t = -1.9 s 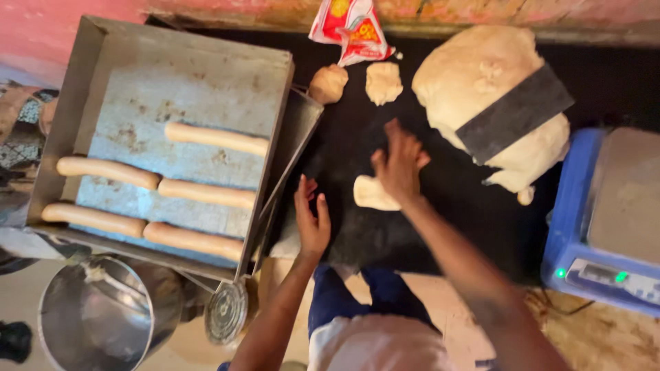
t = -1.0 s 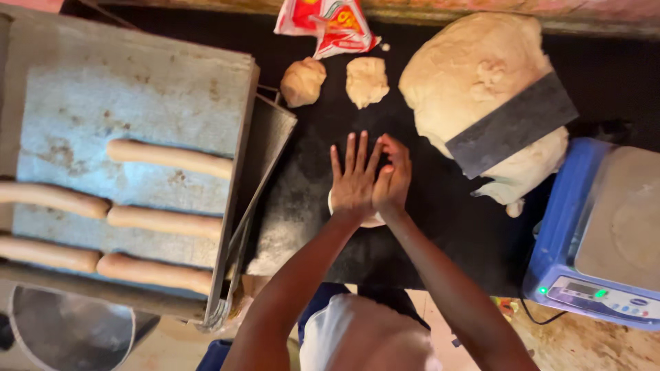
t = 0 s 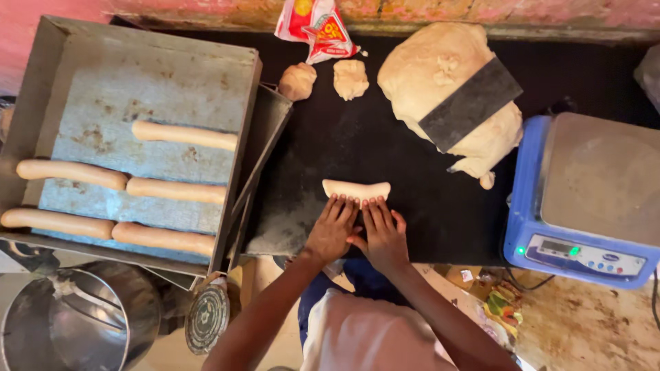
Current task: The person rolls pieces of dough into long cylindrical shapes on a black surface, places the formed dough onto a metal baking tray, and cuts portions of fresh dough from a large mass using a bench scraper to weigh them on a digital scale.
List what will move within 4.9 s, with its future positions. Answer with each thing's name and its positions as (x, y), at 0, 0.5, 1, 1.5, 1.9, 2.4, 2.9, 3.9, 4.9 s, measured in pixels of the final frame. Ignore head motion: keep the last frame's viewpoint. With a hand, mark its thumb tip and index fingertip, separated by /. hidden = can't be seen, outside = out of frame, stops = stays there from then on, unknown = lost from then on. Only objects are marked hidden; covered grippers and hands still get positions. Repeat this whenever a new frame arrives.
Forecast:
pale dough piece: (357, 191) (357, 200) (353, 167) (352, 166) (352, 170) (353, 167) (352, 155) (346, 172) (343, 142)
left hand: (360, 227)/(357, 199) (359, 246)/(355, 209) (362, 216)/(356, 158) (347, 200)/(341, 175) (346, 207)/(341, 179) (352, 181)/(355, 152) (374, 172)/(355, 121) (350, 209)/(349, 181) (307, 176)/(285, 159)
right hand: (349, 235)/(365, 202) (341, 257)/(368, 207) (342, 195)/(364, 153) (357, 123)/(379, 92) (348, 122)/(364, 93) (348, 192)/(364, 149) (339, 153)/(361, 115) (343, 231)/(360, 178) (313, 121)/(325, 108)

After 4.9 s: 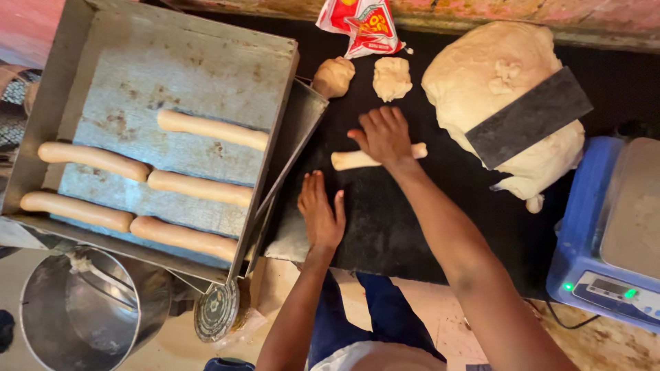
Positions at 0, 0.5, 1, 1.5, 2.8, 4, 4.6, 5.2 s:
pale dough piece: (379, 157) (380, 187) (394, 216) (387, 178) (378, 171) (370, 195) (387, 201) (380, 184)
left hand: (340, 191)/(318, 172) (356, 196)/(337, 187) (382, 243)/(366, 210) (400, 204)/(384, 145) (396, 184)/(364, 129) (387, 246)/(362, 194) (398, 260)/(375, 204) (373, 244)/(358, 194)
right hand: (349, 132)/(363, 119) (411, 184)/(427, 171) (408, 240)/(423, 214) (386, 180)/(391, 149) (375, 167)/(377, 135) (364, 214)/(365, 185) (384, 241)/(389, 210) (385, 234)/(391, 203)

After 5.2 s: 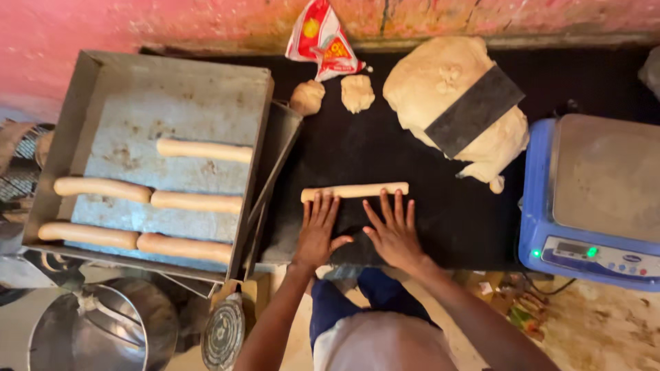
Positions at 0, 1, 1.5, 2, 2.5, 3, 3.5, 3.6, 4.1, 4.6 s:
pale dough piece: (355, 191) (357, 199) (378, 222) (373, 198) (367, 185) (367, 196) (368, 219) (366, 218) (362, 213) (239, 180)
left hand: (354, 245)/(336, 202) (330, 208)/(316, 202) (363, 246)/(347, 218) (374, 216)/(365, 182) (371, 183)/(352, 154) (376, 215)/(354, 182) (342, 249)/(330, 223) (320, 237)/(307, 216) (327, 221)/(312, 210) (192, 176)/(171, 154)
right hand: (364, 235)/(366, 206) (383, 200)/(400, 179) (395, 246)/(402, 218) (375, 205)/(374, 174) (371, 178)/(370, 149) (372, 204)/(370, 178) (411, 255)/(415, 222) (444, 233)/(444, 204) (414, 220)/(424, 195) (279, 204)/(273, 182)

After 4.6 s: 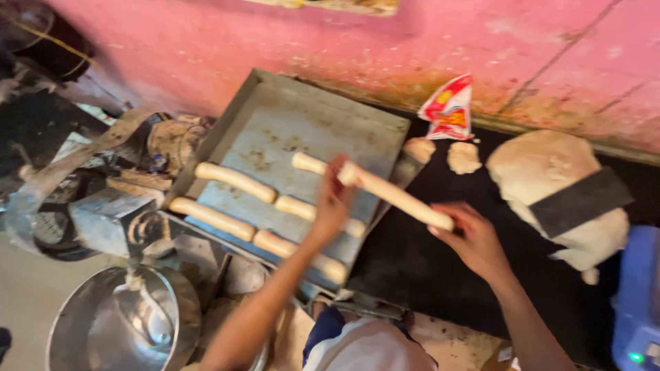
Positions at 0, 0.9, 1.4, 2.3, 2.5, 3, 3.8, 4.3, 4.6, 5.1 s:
pale dough piece: (397, 197) (262, 137) (259, 133) (276, 134) stops
pale dough piece: (419, 149) (419, 149) (419, 149) (419, 149) (437, 142) (451, 154) (501, 239) (537, 248) (488, 236) (554, 235)
left hand: (354, 181)/(344, 157) (198, 130)/(194, 111) (283, 152)/(290, 134) (479, 196)/(484, 183) (462, 160)/(461, 123) (471, 163)/(467, 150) (442, 263)/(438, 242) (444, 267)/(440, 242) (445, 261)/(442, 238) (451, 265)/(444, 240)
right hand: (432, 230)/(432, 209) (283, 155)/(284, 140) (301, 164)/(302, 146) (513, 256)/(529, 247) (521, 252)/(538, 244) (522, 255)/(537, 245) (480, 253)/(499, 235) (612, 224)/(642, 205) (482, 230)/(480, 230) (532, 240)/(537, 227)

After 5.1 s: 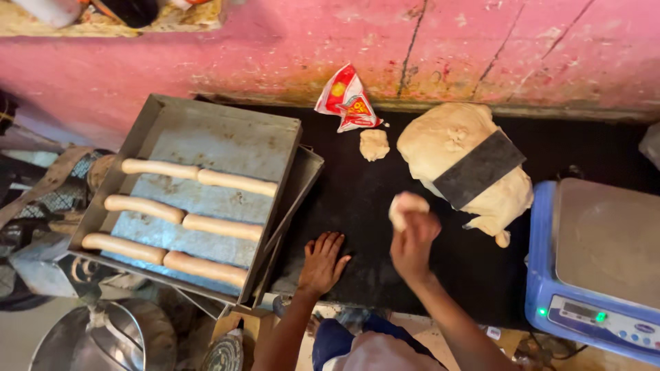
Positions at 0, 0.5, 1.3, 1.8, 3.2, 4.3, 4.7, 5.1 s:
pale dough piece: (407, 210) (384, 205) (377, 238) (382, 236) (386, 227) (380, 240) (366, 240) (378, 247)
left hand: (348, 257)/(339, 234) (346, 253)/(337, 233) (344, 250)/(337, 231) (344, 241)/(337, 231) (345, 217)/(336, 200) (345, 223)/(337, 205) (324, 228)/(329, 202) (186, 193)/(190, 162)
right hand: (394, 218)/(391, 206) (372, 196)/(376, 184) (370, 245)/(371, 232) (368, 243)/(370, 225) (408, 131)/(403, 102) (368, 239)/(377, 221) (343, 240)/(357, 215) (242, 196)/(240, 174)

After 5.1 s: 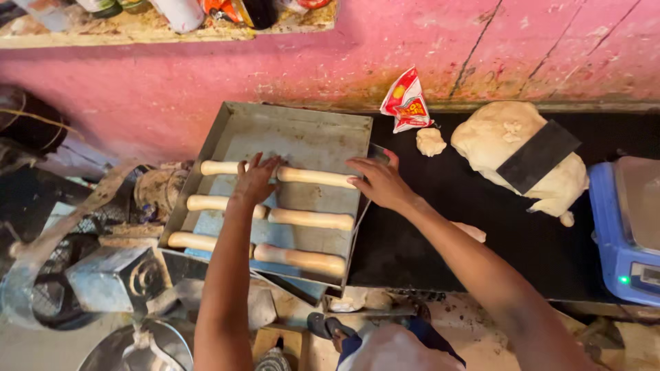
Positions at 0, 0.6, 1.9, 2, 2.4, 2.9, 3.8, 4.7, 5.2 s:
pale dough piece: (464, 233) (464, 233) (452, 218) (453, 221) (456, 222) (458, 218) (461, 242) (457, 204) (463, 202)
left hand: (273, 187)/(277, 158) (325, 167)/(324, 138) (465, 196)/(458, 174) (468, 197)/(458, 176) (466, 200)/(464, 173) (455, 249)/(456, 204) (467, 246)/(463, 224) (448, 211)/(448, 203) (452, 198)/(443, 177)
right hand: (350, 182)/(348, 161) (468, 215)/(483, 201) (467, 178)/(465, 168) (473, 178)/(468, 171) (463, 191)/(469, 175) (448, 238)/(463, 208) (464, 242)/(468, 221) (502, 159)/(516, 131) (469, 164)/(470, 152)

